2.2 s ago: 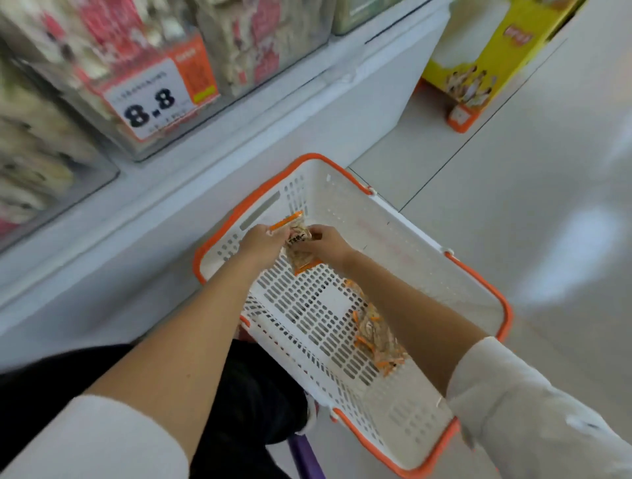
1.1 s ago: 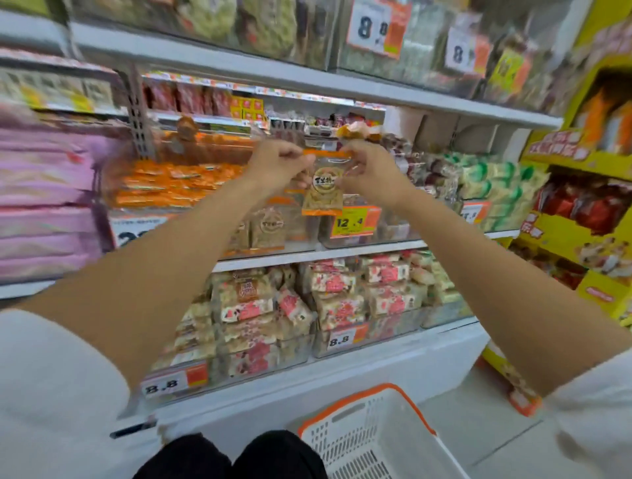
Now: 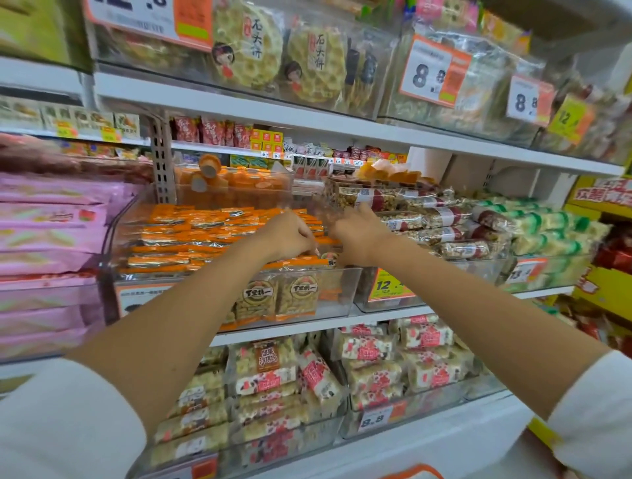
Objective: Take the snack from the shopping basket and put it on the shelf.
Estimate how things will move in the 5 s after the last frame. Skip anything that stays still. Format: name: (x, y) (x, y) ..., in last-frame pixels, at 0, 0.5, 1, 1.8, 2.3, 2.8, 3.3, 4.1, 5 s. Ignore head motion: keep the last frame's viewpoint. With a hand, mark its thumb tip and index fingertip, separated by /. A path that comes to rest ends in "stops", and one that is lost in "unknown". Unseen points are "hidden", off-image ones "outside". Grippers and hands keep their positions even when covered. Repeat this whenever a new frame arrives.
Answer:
orange-edged clear snack packet: outside outside outside outside outside outside outside (414, 417) (334, 256)
left hand: (318, 244)/(316, 256) (311, 252)/(310, 256) (317, 231)/(317, 245) outside outside outside outside (414, 409)/(406, 394) (330, 240)/(328, 241)
right hand: (335, 255)/(341, 244) (331, 261)/(347, 256) (332, 234)/(325, 219) outside outside outside outside (426, 410)/(428, 378) (335, 250)/(339, 234)

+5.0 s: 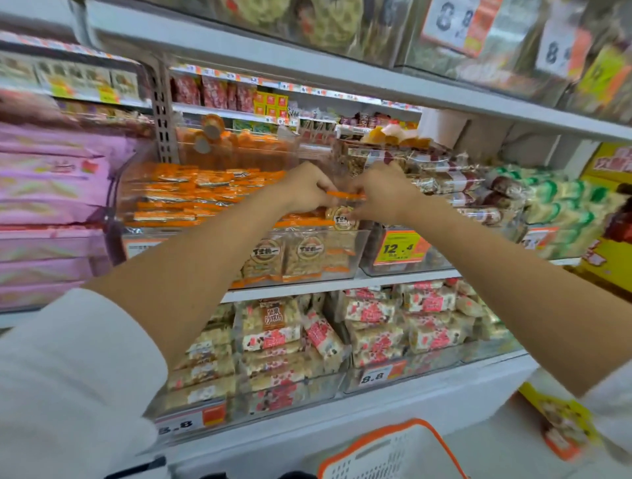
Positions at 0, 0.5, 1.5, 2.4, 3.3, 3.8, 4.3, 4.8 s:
orange-edged clear snack packet: hidden hidden hidden outside (429, 438) (413, 373) (387, 212) (356, 190)
left hand: (338, 202)/(336, 203) (332, 210)/(325, 214) outside outside (411, 402)/(407, 415) (422, 366)/(414, 344) (382, 208)/(374, 199) (339, 183)/(341, 179)
right hand: (342, 212)/(347, 196) (343, 222)/(351, 212) outside outside (424, 451)/(413, 440) (422, 371)/(427, 358) (400, 207)/(403, 193) (364, 175)/(365, 162)

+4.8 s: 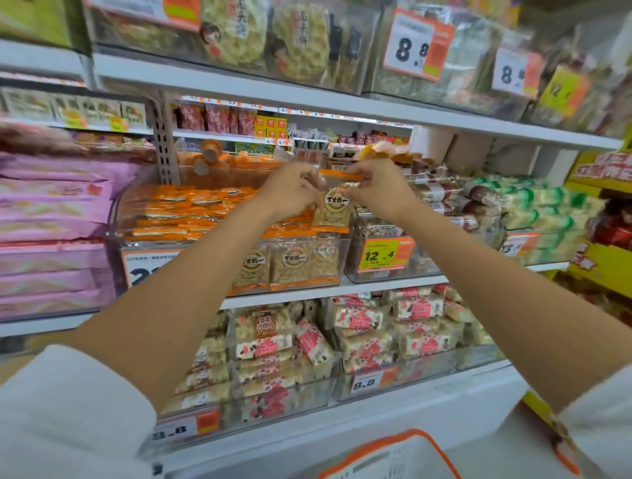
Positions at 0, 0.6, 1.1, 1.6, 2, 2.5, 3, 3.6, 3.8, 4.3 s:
orange-edged clear snack packet: (336, 202) (327, 237) hidden hidden hidden hidden hidden hidden hidden hidden
orange-edged clear snack packet: hidden hidden hidden hidden hidden outside outside (393, 377) (371, 335) (337, 205)
left hand: (320, 197)/(321, 193) (318, 229)/(300, 239) (347, 240)/(343, 260) (402, 453)/(401, 466) outside outside outside (383, 378)/(374, 394) (364, 336)/(354, 352) (333, 209)/(320, 215)
right hand: (341, 189)/(343, 177) (347, 230)/(345, 239) (354, 268)/(351, 266) (414, 466)/(412, 468) outside outside outside (404, 367)/(413, 379) (379, 334)/(387, 327) (345, 210)/(356, 194)

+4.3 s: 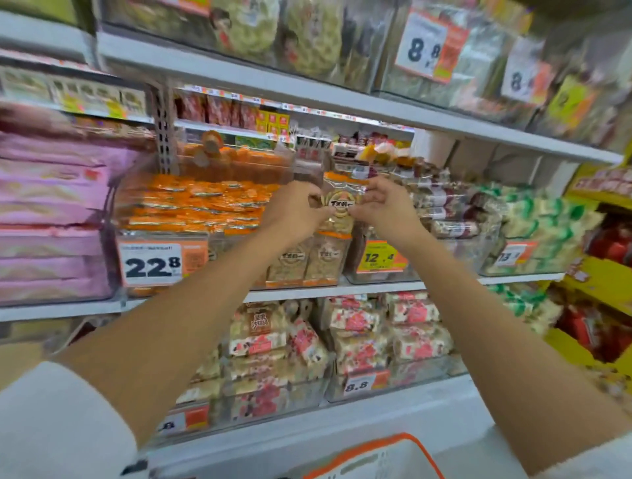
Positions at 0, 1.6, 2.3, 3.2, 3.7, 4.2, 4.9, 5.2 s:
orange-edged clear snack packet: (340, 204) (325, 235) hidden hidden hidden hidden hidden hidden
orange-edged clear snack packet: hidden hidden hidden hidden hidden outside outside (401, 472)
left hand: (335, 208)/(322, 213) (321, 233)/(311, 242) (333, 217)/(318, 243) outside outside outside outside (392, 447)/(388, 460)
right hand: (348, 210)/(359, 194) (343, 241)/(343, 246) (350, 233)/(351, 240) outside outside outside outside (405, 453)/(406, 455)

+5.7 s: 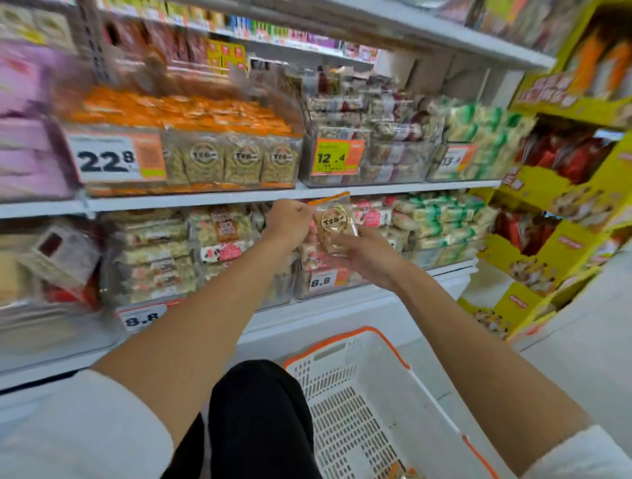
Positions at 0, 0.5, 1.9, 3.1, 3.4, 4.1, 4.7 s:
orange-edged clear snack packet: (334, 223) (260, 111) (116, 76) stops
left hand: (311, 208)/(316, 221) (244, 92)/(242, 110) (90, 59)/(94, 52) (212, 89)/(211, 104) (307, 186)/(307, 193) (383, 419)/(381, 427) (356, 413)/(358, 423)
right hand: (329, 239)/(323, 234) (256, 123)/(255, 126) (129, 88)/(137, 90) (224, 87)/(225, 84) (308, 198)/(314, 197) (406, 447)/(402, 449) outside/(410, 472)

